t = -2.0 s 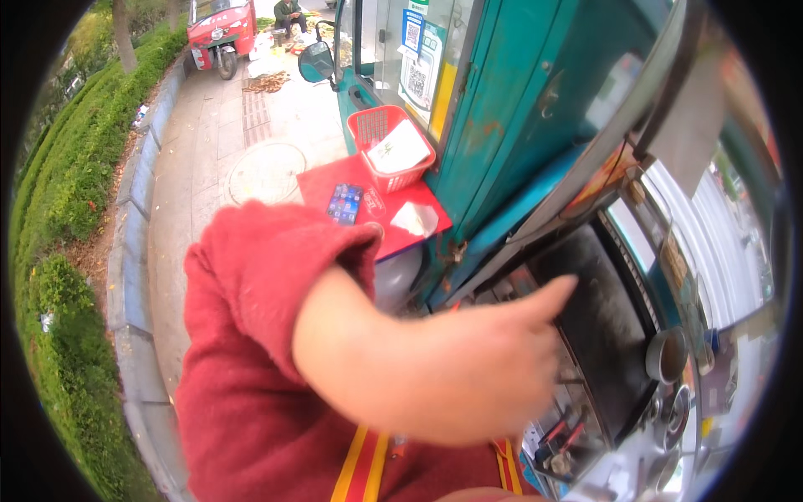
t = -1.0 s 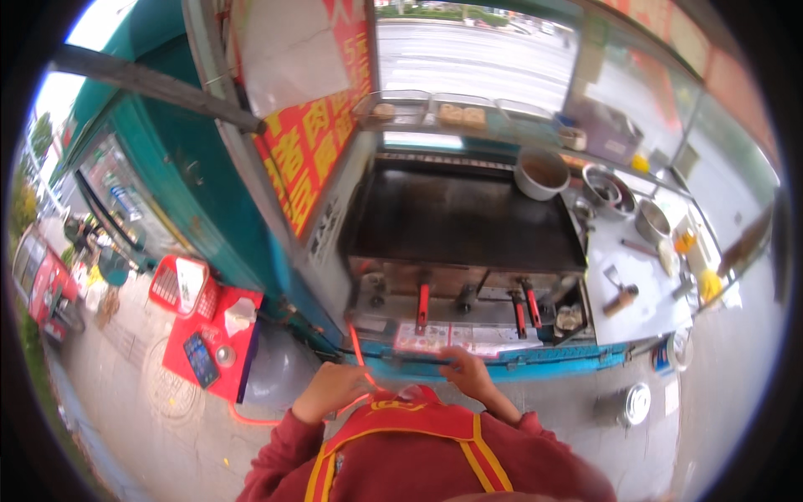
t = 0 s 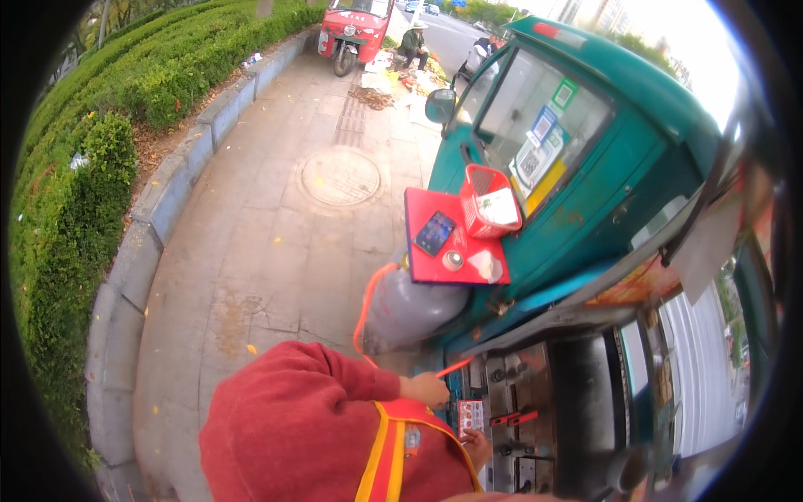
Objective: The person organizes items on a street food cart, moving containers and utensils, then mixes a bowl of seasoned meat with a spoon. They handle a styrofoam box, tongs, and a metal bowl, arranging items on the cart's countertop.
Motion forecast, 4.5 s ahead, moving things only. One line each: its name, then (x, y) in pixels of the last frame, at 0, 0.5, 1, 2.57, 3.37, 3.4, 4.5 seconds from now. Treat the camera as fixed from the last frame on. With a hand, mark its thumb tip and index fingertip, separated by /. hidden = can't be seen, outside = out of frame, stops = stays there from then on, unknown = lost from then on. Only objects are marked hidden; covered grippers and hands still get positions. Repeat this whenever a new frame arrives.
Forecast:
left hand: (433, 410)/(428, 405) (406, 391)/(404, 390) (404, 383)/(402, 379) (461, 386)/(471, 372) (475, 320)/(491, 332) (476, 315)/(492, 333) (460, 367)/(488, 381)
right hand: (470, 444)/(467, 432) (436, 416)/(430, 415) (421, 420)/(431, 412) (485, 383)/(468, 360) (432, 372)/(445, 330) (417, 363)/(444, 326) (466, 371)/(492, 346)

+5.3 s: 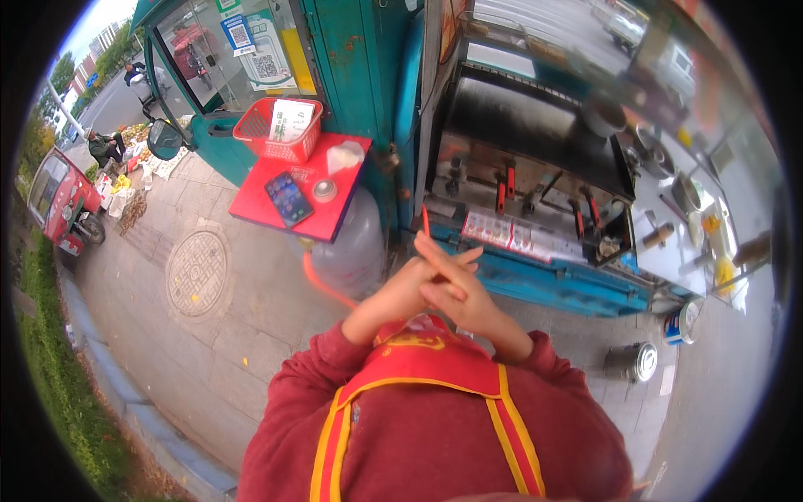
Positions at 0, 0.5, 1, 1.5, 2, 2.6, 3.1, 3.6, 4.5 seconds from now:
left hand: (462, 287)/(476, 246) (475, 265)/(479, 261) (464, 278)/(469, 273) (461, 286)/(466, 280) (487, 286)/(493, 262) (486, 291)/(490, 273) (503, 322)/(497, 319) (428, 348)/(420, 348) (425, 370)/(425, 364)
right hand: (433, 287)/(431, 242) (405, 282)/(397, 257) (373, 267)/(374, 262) (401, 269)/(396, 263) (409, 256)/(393, 260) (430, 270)/(406, 266) (467, 319)/(458, 308) (509, 382)/(505, 376) (461, 360)/(453, 358)

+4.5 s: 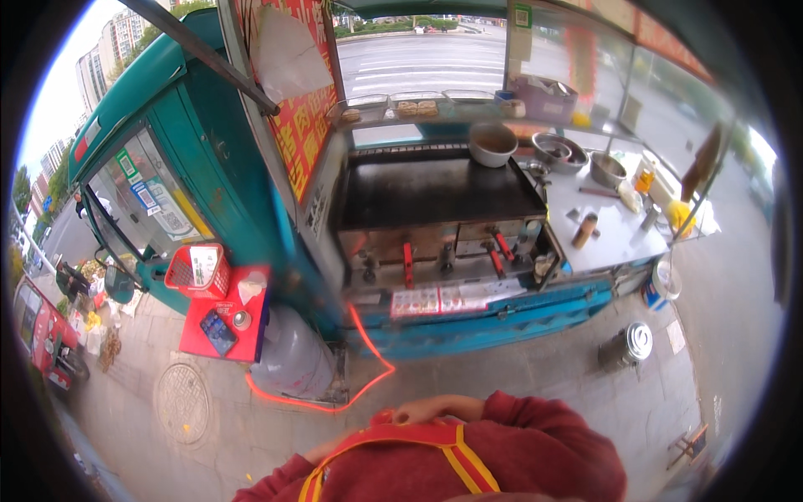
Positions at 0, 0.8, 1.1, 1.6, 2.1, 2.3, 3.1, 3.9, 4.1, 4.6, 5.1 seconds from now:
white styrofoam lid: hidden hidden hidden hidden hidden hidden (689, 182) (689, 182) (689, 182) (689, 182) (669, 180)
left hand: (367, 449)/(371, 443) (362, 441)/(369, 431) (364, 381)/(362, 384) (438, 338)/(438, 340) (575, 314)/(577, 313) (604, 299)/(606, 299) (677, 307)/(678, 305) (712, 263)/(711, 264) (716, 244)/(716, 244) (711, 219)/(708, 216) (673, 194)/(667, 202)
right hand: (398, 432)/(395, 432) (386, 436)/(383, 434) (387, 386)/(389, 387) (488, 356)/(489, 355) (603, 329)/(601, 327) (620, 322)/(620, 318) (681, 407)/(684, 406) (728, 281)/(726, 276) (715, 242)/(713, 236) (670, 187)/(669, 176) (675, 184)/(671, 185)

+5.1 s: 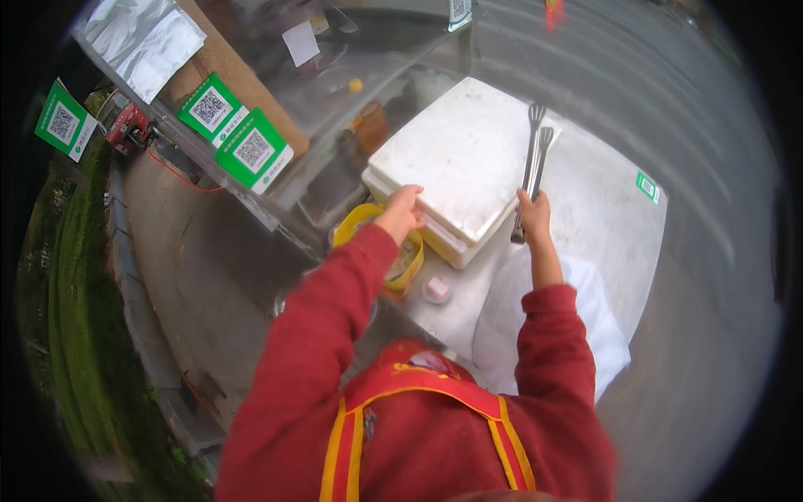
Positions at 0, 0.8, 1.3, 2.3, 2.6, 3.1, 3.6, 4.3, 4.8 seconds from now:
metal tongs: (532, 169) (603, 158) (350, 266) (263, 187) (258, 197) hidden hidden hidden hidden
white styrofoam lid: (462, 157) (470, 115) (459, 151) (459, 151) (459, 151) (459, 152) (483, 158) (464, 154) (473, 139)
knotted white plastic bag: (552, 326) (552, 326) (552, 326) (552, 326) (552, 326) (552, 326) (558, 327) (622, 294) (598, 281)
left hand: (424, 185)/(414, 195) (421, 125)/(426, 130) (406, 331)/(406, 247) (278, 200)/(255, 198) (254, 199)/(242, 197) (344, 222)/(348, 198) (490, 328)/(522, 304) (405, 172)/(375, 172) (412, 120)/(415, 127)
right hand: (517, 190)/(522, 193) (598, 183)/(591, 175) (464, 316)/(442, 259) (346, 336)/(359, 312) (411, 345)/(428, 326) (480, 206)/(514, 201) (539, 365)/(562, 337) (655, 332)/(660, 319) (622, 294)/(630, 287)

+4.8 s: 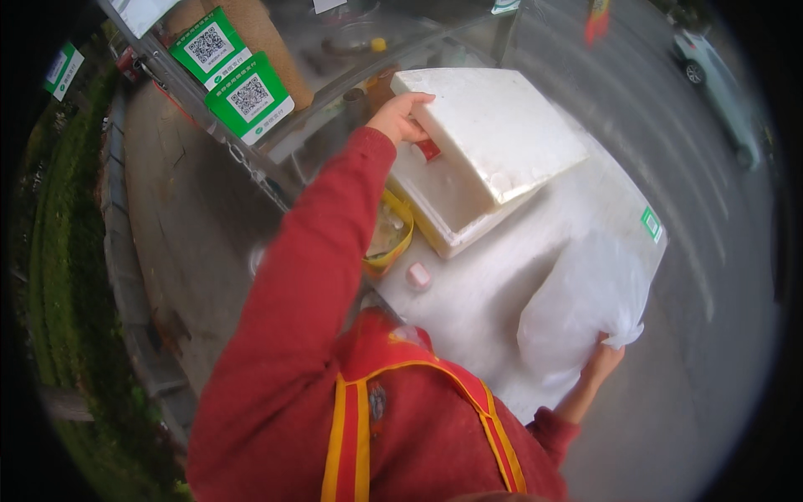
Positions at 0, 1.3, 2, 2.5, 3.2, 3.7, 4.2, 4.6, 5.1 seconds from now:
white styrofoam lid: (492, 129) (513, 25) (514, 32) (487, 21) (518, 81) (513, 56) (505, 8) (464, 10) (445, 12)
knotted white plastic bag: (583, 307) (497, 275) (497, 275) (497, 275) (497, 275) (545, 299) (595, 197) (475, 148) (464, 170)
lidded cup in clear plastic wrap: hidden (519, 143) (517, 143) (440, 149) (400, 142) stops
left hand: (432, 94)/(432, 102) outside outside outside outside outside outside outside outside
right hand: (603, 327)/(612, 322) (532, 138)/(533, 131) (530, 134)/(537, 129) (455, 126)/(463, 131) (468, 159)/(480, 119) (548, 305)/(568, 303) (692, 185)/(684, 165) (565, 132)/(580, 128) (476, 165)/(485, 161)

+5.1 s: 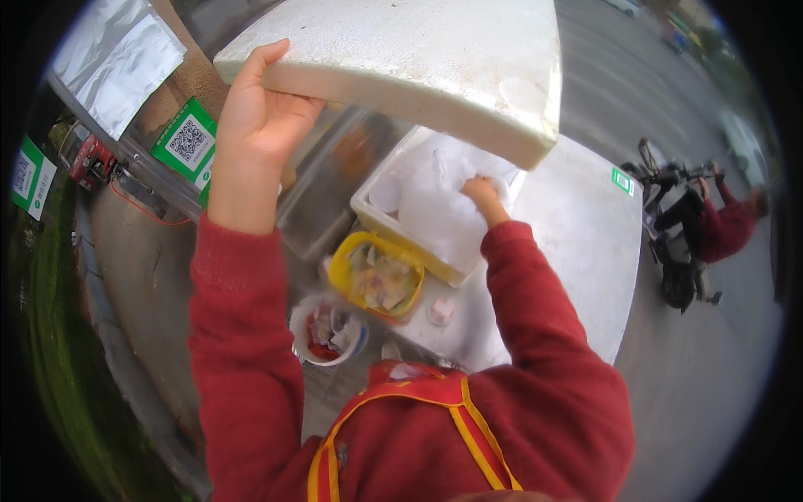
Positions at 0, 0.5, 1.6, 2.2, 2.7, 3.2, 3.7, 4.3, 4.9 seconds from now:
metal tongs: hidden hidden hidden hidden hidden (235, 232) (235, 232) (235, 232) (263, 222)
white styrofoam lid: (408, 63) (462, 149) (443, 176) (455, 182) (501, 204) (476, 211) (476, 211) (476, 211) hidden
white styrofoam box: (420, 238) (420, 238) (420, 238) (485, 239) (514, 266) (519, 226) stops
left hand: (277, 46)/(289, 45) (400, 170)/(403, 160) (383, 207)/(360, 212) (412, 224)/(391, 213) (434, 200)/(409, 189) (485, 264)/(499, 244) (191, 442)/(184, 428) (123, 344)/(121, 335) (131, 243)/(134, 237)
right hand: (453, 193)/(459, 185) (547, 178)/(541, 167) (524, 176)/(533, 182) (543, 143)/(535, 147) (603, 257)/(598, 250) (607, 250)/(617, 236) (227, 356)/(218, 347) (177, 288)/(172, 278) (261, 249)/(270, 227)

